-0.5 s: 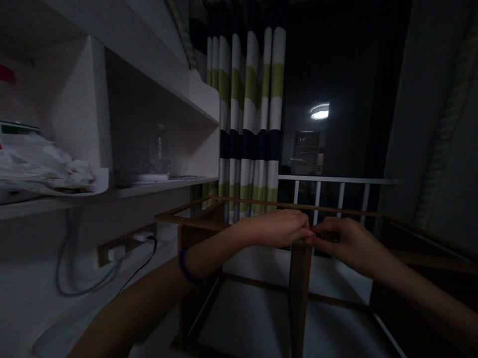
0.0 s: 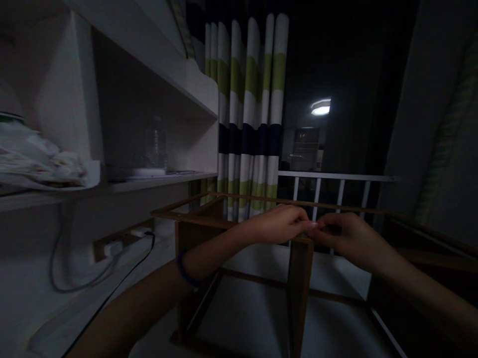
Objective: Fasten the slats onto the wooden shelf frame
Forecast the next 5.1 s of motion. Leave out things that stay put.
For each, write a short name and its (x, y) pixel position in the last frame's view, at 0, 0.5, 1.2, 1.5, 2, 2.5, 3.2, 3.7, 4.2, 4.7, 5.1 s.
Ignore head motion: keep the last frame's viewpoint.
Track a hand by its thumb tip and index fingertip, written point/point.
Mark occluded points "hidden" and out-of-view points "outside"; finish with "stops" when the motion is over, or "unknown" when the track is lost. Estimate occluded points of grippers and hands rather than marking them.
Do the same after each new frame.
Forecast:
small metal hex key: hidden hidden hidden hidden (312, 222) (312, 223) (313, 232) (310, 226) (307, 220) (303, 214) (308, 222)
left hand: (317, 225)/(307, 232) (298, 278)/(293, 274) (320, 258)/(316, 241) (320, 260)/(315, 240) (320, 260)/(317, 238) (321, 259)/(316, 238) (322, 263)/(315, 243) (320, 261)/(316, 243) (318, 259)/(315, 242) (318, 258)/(316, 239) (318, 258)/(315, 238)
right hand: (309, 230)/(316, 241) (312, 232)/(313, 237) (312, 230)/(312, 236) (312, 229)/(312, 236) (319, 217)/(309, 219) (317, 219)/(305, 222) (317, 224)/(307, 223) unknown

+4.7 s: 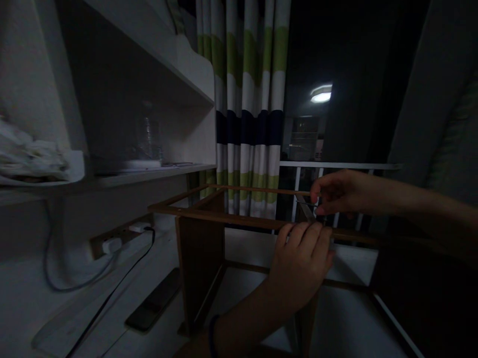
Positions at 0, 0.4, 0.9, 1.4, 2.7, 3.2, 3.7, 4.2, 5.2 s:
small metal hex key: (317, 205) (322, 213) (320, 214) (320, 211) (325, 212) (326, 214) (327, 213) (323, 218) (324, 212)
right hand: (315, 214)/(313, 207) (327, 209)/(315, 211) (330, 210)/(317, 210) (325, 208)/(308, 206) (329, 213)/(327, 211) (331, 216)/(330, 216) (333, 216)/(331, 218) (329, 224)/(321, 220) (327, 218)/(314, 213)

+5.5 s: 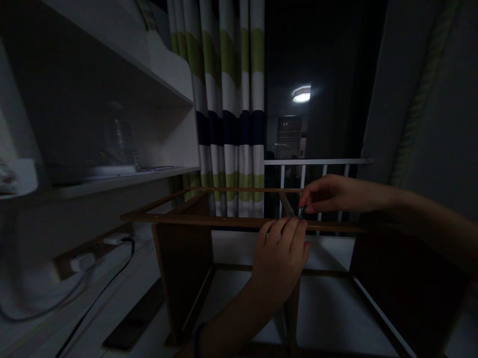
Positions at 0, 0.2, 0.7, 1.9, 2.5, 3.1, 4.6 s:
right hand: (306, 213)/(303, 211) (313, 212)/(312, 212) (296, 221)/(294, 219) (303, 198)/(275, 205) (304, 202)/(280, 210) (321, 205)/(316, 209) (305, 205)/(304, 210)

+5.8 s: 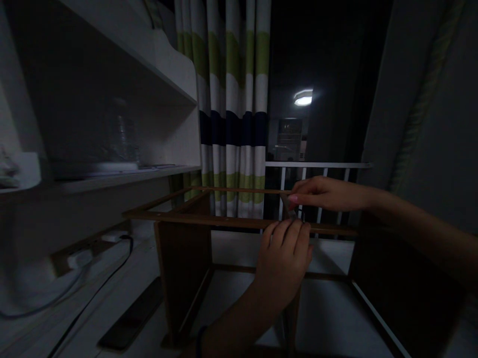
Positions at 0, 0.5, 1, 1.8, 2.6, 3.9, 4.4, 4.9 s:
left hand: (310, 244)/(308, 226) (312, 248)/(309, 229) (311, 248)/(306, 232) (299, 230)/(303, 224) stops

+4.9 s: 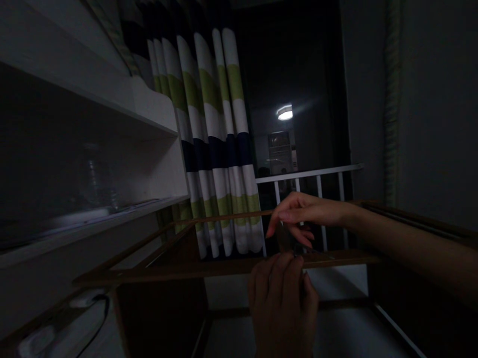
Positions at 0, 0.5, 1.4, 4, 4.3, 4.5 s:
small metal hex key: (293, 247) (283, 250) (291, 246) hidden hidden (287, 254)

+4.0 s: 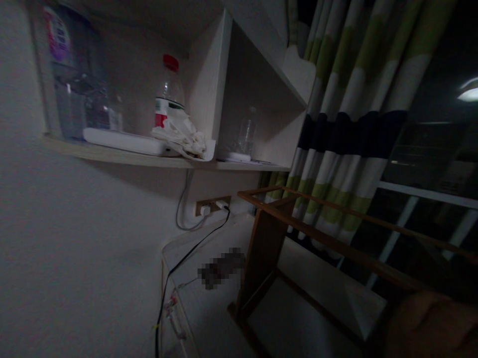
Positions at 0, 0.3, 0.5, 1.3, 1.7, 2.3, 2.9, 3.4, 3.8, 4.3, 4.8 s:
small metal hex key: hidden hidden outside outside hidden hidden outside (467, 283) (477, 290) outside outside

